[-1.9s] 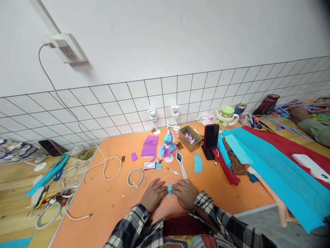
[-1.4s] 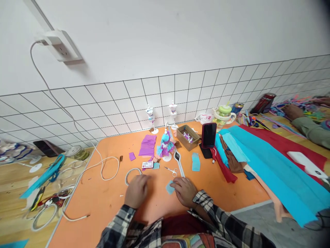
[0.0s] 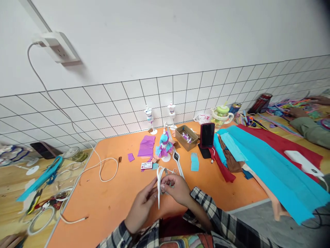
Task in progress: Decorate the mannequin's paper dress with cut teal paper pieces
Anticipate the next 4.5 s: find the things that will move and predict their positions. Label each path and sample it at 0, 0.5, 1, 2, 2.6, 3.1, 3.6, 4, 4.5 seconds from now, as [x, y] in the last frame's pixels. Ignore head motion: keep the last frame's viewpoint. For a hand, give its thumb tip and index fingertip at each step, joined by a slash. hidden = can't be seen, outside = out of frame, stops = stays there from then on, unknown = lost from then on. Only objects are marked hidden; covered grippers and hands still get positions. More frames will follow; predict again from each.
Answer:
white tape roll: [161, 184] [154, 181] [159, 177] [156, 196] [161, 193] [154, 180] [137, 182] [125, 182] [134, 182]
short white tape strip: hidden hidden hidden hidden hidden hidden [176, 167] [171, 171] [168, 179]
left hand: [159, 191]/[161, 178] [158, 184]/[158, 183] [163, 192]/[163, 187] [160, 200]/[161, 195] [164, 193]/[163, 201] [163, 192]/[165, 194] [142, 187]/[143, 176] [140, 185]/[138, 174] [137, 181]/[129, 170]
right hand: [161, 186]/[161, 185] [164, 184]/[163, 185] [163, 184]/[161, 181] [166, 195]/[165, 193] [168, 192]/[167, 193] [168, 186]/[165, 189] [176, 169]/[173, 166] [171, 174]/[171, 170] [169, 181]/[169, 181]

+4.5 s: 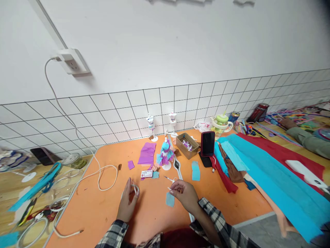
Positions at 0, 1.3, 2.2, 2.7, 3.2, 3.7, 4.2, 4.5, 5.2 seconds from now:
short white tape strip: [170, 189] [169, 189] [168, 199] [169, 191] [168, 195] [166, 191] stops
left hand: [137, 191]/[130, 179] [166, 194]/[167, 199] [164, 196]/[165, 201] [162, 189]/[167, 195] [165, 197]/[164, 199] [167, 192]/[171, 191] [168, 195]/[170, 192] stops
right hand: [171, 191]/[171, 191] [177, 183]/[173, 183] [177, 198]/[172, 200] [177, 192]/[173, 192] [175, 195]/[172, 196] [168, 192]/[166, 192] [170, 192]/[168, 194] stops

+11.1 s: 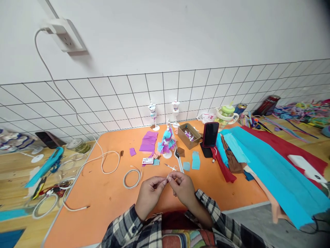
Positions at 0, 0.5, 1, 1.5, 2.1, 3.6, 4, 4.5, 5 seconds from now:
small teal paper piece: [187, 166] [187, 166] [187, 166] [187, 166] [187, 166] [187, 166] [187, 166] [187, 166] [192, 183]
short white tape strip: [168, 177] [166, 182] [166, 180] [167, 179] [164, 182] [166, 181] [166, 181] [165, 179] [155, 176]
left hand: [166, 181]/[169, 182] [166, 183]/[166, 187] [165, 183]/[168, 184] [168, 182]/[170, 184] [163, 183]/[166, 186] [164, 184]/[168, 186] [165, 184]/[167, 185] [160, 184]/[163, 184] [152, 179]/[154, 181]
right hand: [169, 177]/[168, 180] [167, 181]/[168, 184] [167, 179]/[167, 181] [169, 179]/[167, 178] [167, 182]/[163, 184] [169, 181]/[165, 185] [170, 182]/[166, 185] [186, 176]/[185, 176] [197, 204]/[190, 189]

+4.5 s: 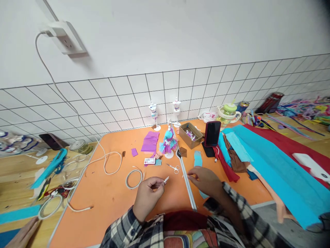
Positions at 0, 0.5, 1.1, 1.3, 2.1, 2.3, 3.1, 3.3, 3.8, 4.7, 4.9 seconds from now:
small teal paper piece: [204, 195] [195, 183] [157, 160] [160, 160] stops
short white tape strip: [167, 179] [157, 177] [148, 180] [149, 179] [162, 173] [162, 176] [164, 176] [164, 175] [165, 177] [166, 175] [166, 174]
left hand: [162, 185]/[165, 185] [154, 180]/[156, 181] [146, 184]/[148, 187] [146, 182]/[149, 184] [159, 178]/[163, 178] [160, 179]/[164, 179] [161, 180]/[164, 181] [163, 178]/[166, 179] [162, 180]/[165, 180] [160, 181]/[161, 185] [158, 179]/[158, 184]
right hand: [189, 176]/[187, 177] [199, 204]/[192, 189] [158, 172]/[155, 163] [163, 169]/[159, 162] [166, 179]/[161, 177] [165, 178]/[162, 177] [165, 177]/[163, 178] [167, 177]/[163, 178] [164, 178]/[164, 179] [171, 170]/[173, 172] [171, 171]/[172, 172]

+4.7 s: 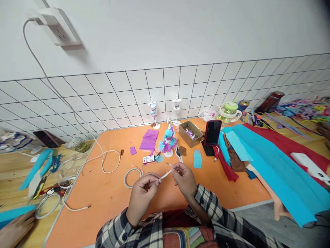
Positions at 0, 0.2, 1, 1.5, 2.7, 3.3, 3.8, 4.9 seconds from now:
short white tape strip: [166, 174] [166, 174] [180, 163] [192, 135] [192, 136] [192, 135] [190, 137] hidden
left hand: [160, 181]/[161, 185] [158, 179]/[158, 184] [154, 176]/[154, 182] [159, 181]/[156, 188] stops
right hand: [171, 170]/[173, 172] [171, 171]/[172, 172] [183, 162]/[185, 163] [194, 135]/[193, 135] [194, 138]/[191, 135] [194, 136]/[192, 134] [190, 139]/[189, 140] [196, 138]/[190, 136]

